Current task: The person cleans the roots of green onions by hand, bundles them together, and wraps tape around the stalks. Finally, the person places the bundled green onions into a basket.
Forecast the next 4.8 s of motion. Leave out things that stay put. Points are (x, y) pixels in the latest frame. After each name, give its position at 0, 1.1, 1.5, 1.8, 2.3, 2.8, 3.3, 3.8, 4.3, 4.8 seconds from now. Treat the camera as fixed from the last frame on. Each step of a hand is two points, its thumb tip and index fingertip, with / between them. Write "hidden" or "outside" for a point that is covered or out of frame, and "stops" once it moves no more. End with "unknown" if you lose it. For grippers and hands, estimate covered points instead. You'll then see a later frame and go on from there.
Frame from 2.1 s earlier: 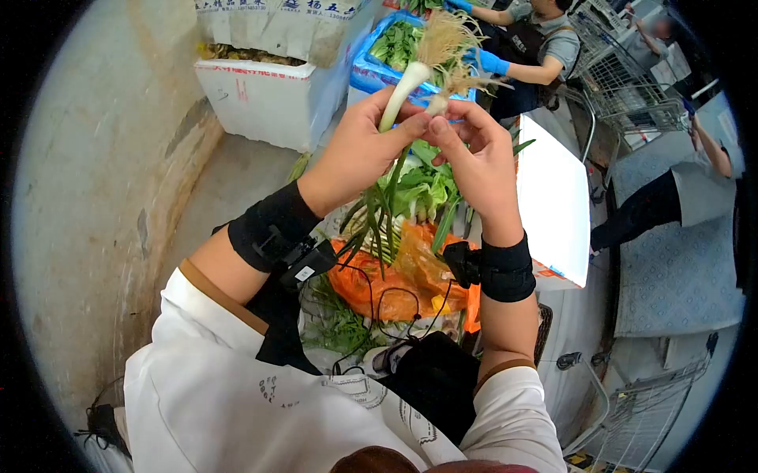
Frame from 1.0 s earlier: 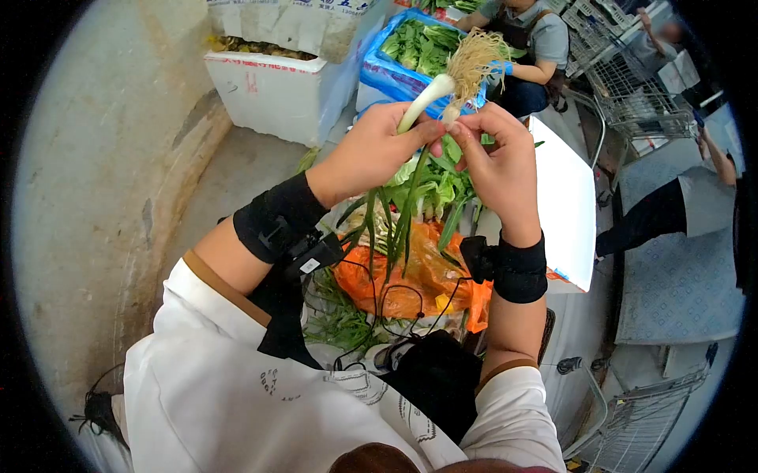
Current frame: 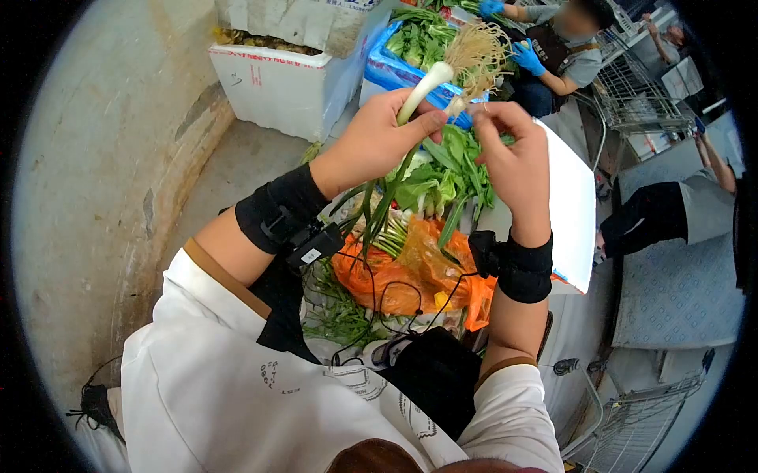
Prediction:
bunch of green onions: (405, 142) (409, 142) (414, 148) (415, 148) (398, 137) (412, 132) (427, 131) (383, 107) (327, 92) (345, 130)
left hand: (445, 118)/(438, 126) (448, 117)/(443, 129) (451, 118)/(451, 135) (454, 113)/(455, 125) (425, 90)/(437, 102) (443, 110)/(446, 114) (443, 103)/(456, 108) (392, 40)/(409, 57) (321, 37)/(331, 47) (350, 82)/(356, 95)
right hand: (479, 116)/(475, 111) (487, 113)/(493, 110) (472, 114)/(468, 103) (474, 119)/(465, 112) (482, 116)/(488, 99) (444, 97)/(445, 92) (464, 79)/(459, 75) (474, 88)/(477, 96) (413, 223)/(411, 208) (396, 231)/(395, 219)

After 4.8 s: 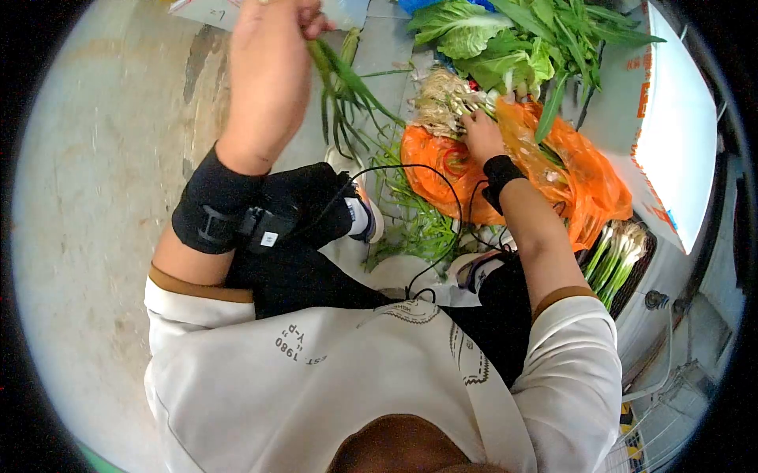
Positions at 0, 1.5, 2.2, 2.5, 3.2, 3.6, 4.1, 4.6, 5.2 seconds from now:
bunch of green onions: (326, 59) (308, 9) (363, 24) (359, 25) (332, 9) (345, 29) (368, 36) (382, 43) (384, 41)
green onion: hidden (453, 13) (438, 25) (421, 36) (393, 26) (453, 0) (463, 8) (470, 16) (463, 12)
left hand: outside outside outside outside outside outside (460, 16)/outside (472, 30)/outside (466, 22)/(456, 12)
right hand: (469, 136)/(466, 121) outside outside outside (384, 20)/(392, 15) outside outside outside outside

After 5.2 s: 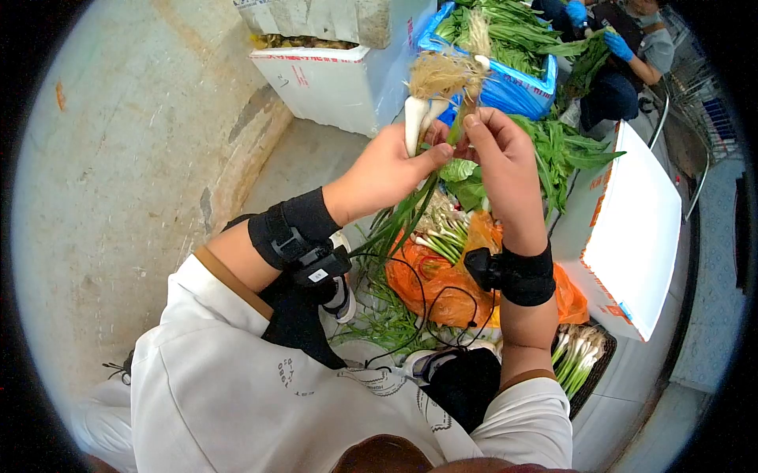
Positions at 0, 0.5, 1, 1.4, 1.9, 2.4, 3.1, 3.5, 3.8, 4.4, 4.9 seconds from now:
bunch of green onions: (411, 151) (407, 147) (410, 151) (420, 156) (420, 157) (412, 159) (412, 153) (417, 155) (420, 157) (429, 164) (434, 167)
green onion: (450, 142) (446, 131) (459, 142) (470, 148) (477, 156) (465, 160) (451, 156) (459, 159) (462, 161) (479, 168) (478, 163)
left hand: (451, 147)/(449, 142) (448, 142)/(438, 136) (451, 150)/(448, 146) (463, 165)/(458, 156) (461, 165)/(451, 161) (455, 166)/(442, 158) (454, 161)/(442, 154) (459, 167)/(450, 159) (461, 169)/(454, 162) (473, 174)/(464, 169) (473, 164)/(471, 167)
right hand: (464, 116)/(459, 125) (483, 114)/(482, 124) (588, 100)/(577, 102) (534, 131)/(560, 107) (525, 117)/(540, 113) (530, 148)/(535, 148) (525, 176)/(541, 157) (525, 154)/(533, 146) (526, 140)/(532, 130) (520, 114)/(516, 102) (575, 115)/(567, 104)

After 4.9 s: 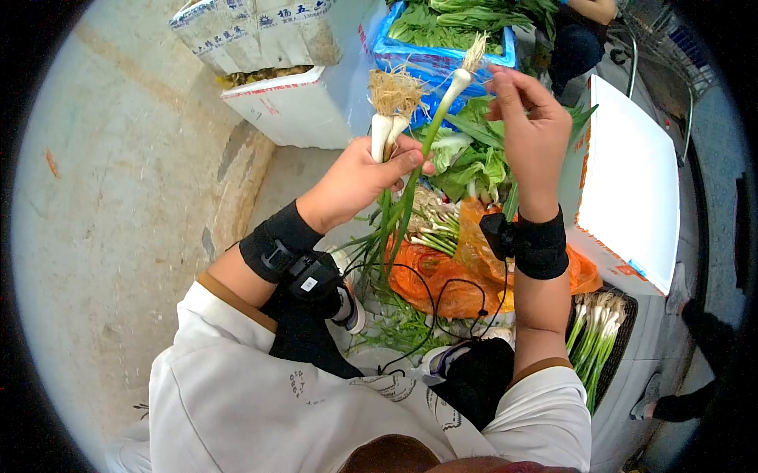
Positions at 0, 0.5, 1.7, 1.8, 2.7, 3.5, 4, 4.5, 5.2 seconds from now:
bunch of green onions: (384, 163) (383, 160) (395, 183) (392, 180) (310, 149) (287, 159) (309, 151) (287, 151) (261, 136)
green onion: (425, 149) (421, 146) (451, 129) (454, 122) (383, 143) (316, 154) hidden hidden hidden
left hand: (419, 151)/(422, 155) (415, 147)/(420, 149) (427, 171)/(430, 173) (427, 168)/(432, 171) (297, 91)/(325, 78) (263, 99)/(326, 74) (303, 88)/(334, 83) (267, 82)/(275, 106) (245, 88)/(251, 124)
right hand: (507, 74)/(499, 67) (523, 97)/(527, 76) (483, 100)/(483, 108) (492, 97)/(497, 102) (367, 110)/(409, 68) (302, 149)/(350, 78) (313, 150)/(352, 53) (495, 168)/(513, 139) (430, 258)/(433, 244)

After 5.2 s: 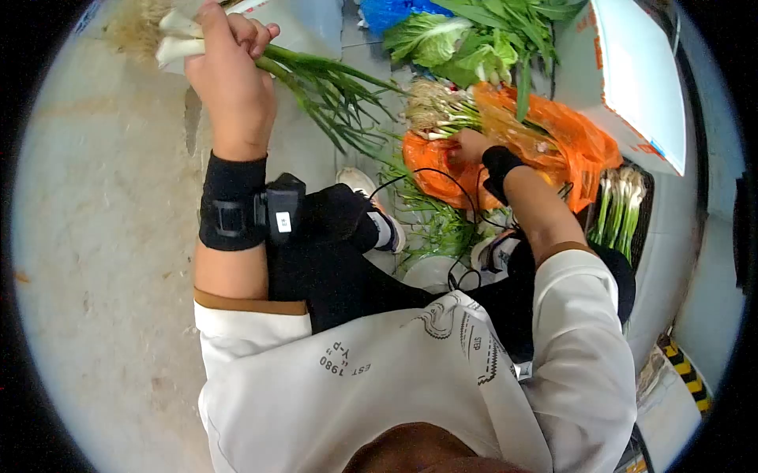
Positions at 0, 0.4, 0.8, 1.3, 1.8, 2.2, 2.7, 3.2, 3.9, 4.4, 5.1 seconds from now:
bunch of green onions: (255, 53) (226, 59) (218, 53) (119, 99) (323, 30) (340, 9) (326, 20) (312, 10) (310, 22) outside outside
green onion: hidden hidden (433, 58) (528, 6) (465, 10) outside outside outside outside outside hidden
left hand: outside/(234, 43) (188, 22)/(211, 51) (167, 13)/(210, 34) (86, 65)/(130, 36) outside outside outside outside outside outside outside
right hand: (458, 151)/(454, 136) (447, 136)/(447, 128) (421, 38)/(424, 32) outside outside unknown

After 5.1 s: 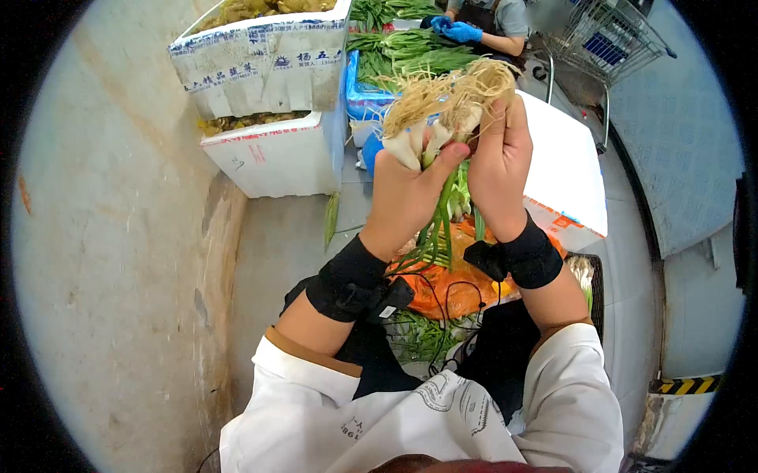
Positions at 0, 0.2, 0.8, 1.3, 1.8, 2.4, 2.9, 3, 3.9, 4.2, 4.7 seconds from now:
bunch of green onions: (431, 163) (426, 162) (403, 157) (407, 163) (401, 165) (424, 174) (429, 179) (424, 178) stops
left hand: (460, 144)/(452, 133) (456, 142)/(443, 139) (431, 129)/(427, 132) (435, 138)/(429, 131) (424, 128)/(421, 128) (433, 140)/(443, 143) (442, 151)/(451, 158) (436, 141)/(444, 151) (447, 150)/(446, 161) (443, 143)/(445, 153) (440, 141)/(439, 150)
right hand: (493, 97)/(483, 110) (481, 98)/(478, 118) (453, 108)/(458, 99) (454, 109)/(453, 112) (471, 117)/(473, 114) (467, 138)/(449, 114) (472, 138)/(460, 119) (463, 131)/(457, 114) (470, 134)/(466, 128) (473, 124)/(469, 120) (475, 125)/(477, 118)

